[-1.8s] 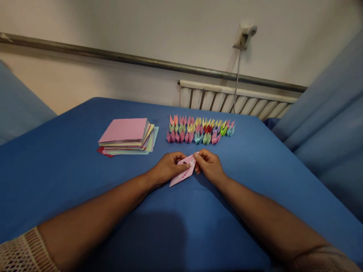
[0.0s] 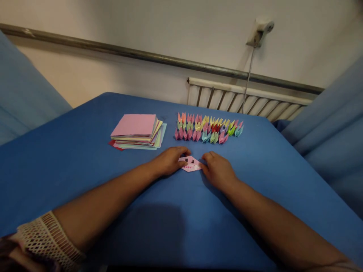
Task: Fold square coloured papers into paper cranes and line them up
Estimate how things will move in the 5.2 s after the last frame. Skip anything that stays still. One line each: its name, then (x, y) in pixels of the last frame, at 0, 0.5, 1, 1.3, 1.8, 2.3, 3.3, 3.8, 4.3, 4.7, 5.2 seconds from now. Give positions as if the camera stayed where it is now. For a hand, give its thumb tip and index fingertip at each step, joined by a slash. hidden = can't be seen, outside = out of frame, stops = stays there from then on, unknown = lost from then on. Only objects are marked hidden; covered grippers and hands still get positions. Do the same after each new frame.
pink patterned origami paper: (191, 164) (183, 162) (183, 159) (183, 163) (186, 158) (193, 162) (190, 161) (193, 162) (187, 161) stops
left hand: (186, 164)/(191, 155) (170, 155)/(173, 149) (194, 202)/(192, 167) (187, 199)/(181, 167) (195, 199)/(194, 166) (193, 196)/(193, 166) (192, 190)/(191, 161) (192, 188)/(192, 161) (187, 191)/(184, 161) (188, 171)/(190, 165) (185, 162)/(184, 164)
right hand: (201, 164)/(200, 161) (185, 188)/(186, 163) (184, 188)/(185, 164) (184, 188)/(186, 164) (186, 186)/(191, 163) (198, 173)/(202, 155) (192, 170)/(193, 161) (203, 165)/(207, 162) (194, 168)/(191, 163) (191, 167)/(190, 165) (195, 164)/(192, 164)

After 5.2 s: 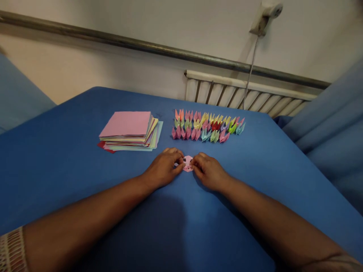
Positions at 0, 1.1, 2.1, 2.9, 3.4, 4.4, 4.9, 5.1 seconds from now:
pink patterned origami paper: (188, 163) (186, 164) (188, 165) (188, 165) (187, 165) (187, 168) (187, 172) (187, 172)
left hand: (184, 165)/(183, 167) (186, 160)/(188, 159) (187, 163)/(186, 165) (184, 162)/(185, 163) (188, 163)/(188, 156) (189, 168)/(188, 165) (187, 170)/(188, 165) (188, 171)/(187, 168)
right hand: (194, 167)/(192, 167) (195, 171)/(188, 171) (191, 164)/(190, 166) (193, 161)/(194, 158) (191, 161)/(193, 162) (190, 166)/(190, 166) stops

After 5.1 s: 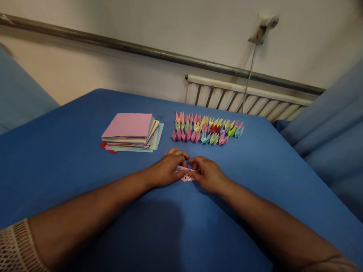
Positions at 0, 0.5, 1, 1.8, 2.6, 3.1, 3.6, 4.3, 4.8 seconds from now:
pink patterned origami paper: (187, 174) (191, 162) (183, 164) (184, 164) (184, 164) (183, 164) (180, 167) stops
left hand: (187, 172)/(186, 169) (183, 161)/(185, 161) (179, 171)/(183, 164) (182, 164)/(179, 166) (179, 164)/(178, 165) (181, 168)/(180, 163) (182, 165)/(181, 164) (182, 172)/(184, 170) (180, 168)/(180, 169)
right hand: (188, 172)/(189, 167) (190, 165)/(190, 161) (188, 171)/(188, 170) (188, 172)/(184, 168) (187, 177)/(183, 173) (188, 177)/(183, 172) (187, 177)/(181, 171) (186, 174)/(182, 171) (185, 167)/(185, 168)

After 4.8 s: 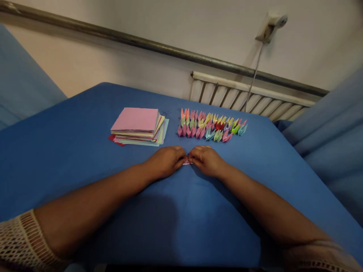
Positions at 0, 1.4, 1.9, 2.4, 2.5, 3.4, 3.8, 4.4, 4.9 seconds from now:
pink patterned origami paper: (187, 161) (188, 160) (186, 162) (187, 166) (188, 163) (190, 153) (190, 153) (191, 154) (191, 157)
left hand: (186, 161)/(185, 162) (185, 158)/(183, 160) (185, 159)/(186, 157) (187, 164)/(187, 163) (189, 163)/(188, 163) (192, 151)/(187, 153) (191, 152)/(185, 154) (192, 151)/(185, 154) (189, 146)/(185, 148)
right hand: (190, 160)/(189, 162) (189, 158)/(189, 158) (189, 161)/(189, 158) (189, 163)/(190, 163) (190, 161)/(189, 161) (190, 151)/(190, 154) (190, 149)/(193, 155) (189, 152)/(191, 154) (188, 155)/(190, 158)

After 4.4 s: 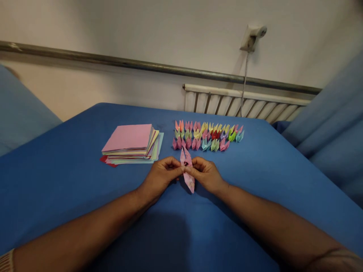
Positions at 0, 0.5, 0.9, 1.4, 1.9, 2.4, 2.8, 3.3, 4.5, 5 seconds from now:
pink patterned origami paper: (188, 170) (188, 174) (188, 177) (188, 177) (184, 168) (180, 170) (190, 177) stops
left hand: (188, 168)/(182, 171) (185, 162)/(181, 164) (184, 162)/(178, 164) (184, 164)/(182, 158) (179, 161)/(179, 160) (177, 164)/(176, 164) (184, 164)/(185, 161) (185, 164)/(186, 161) (175, 152)/(183, 164) (183, 162)/(181, 163)
right hand: (186, 169)/(188, 170) (184, 172)/(188, 174) (184, 176)/(188, 178) (185, 178)/(189, 178) (189, 174)/(190, 178) (188, 178)/(192, 183) (187, 175)/(190, 177) (188, 179)/(191, 178) stops

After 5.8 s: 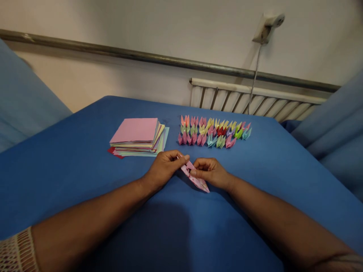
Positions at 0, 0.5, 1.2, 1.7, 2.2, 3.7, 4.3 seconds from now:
pink patterned origami paper: (193, 175) (193, 164) (192, 162) (192, 164) (191, 164) (192, 165) (191, 161)
left hand: (190, 156)/(188, 165) (196, 162)/(188, 165) (192, 160)/(188, 159) (191, 165)/(192, 158) (192, 160)/(188, 161) (193, 162)/(189, 160) (195, 165)/(192, 162)
right hand: (191, 174)/(195, 175) (193, 162)/(195, 165) (195, 160)/(198, 152) (196, 161)/(196, 158) (193, 162)/(196, 161) (197, 155)/(199, 163) (197, 164)/(191, 162)

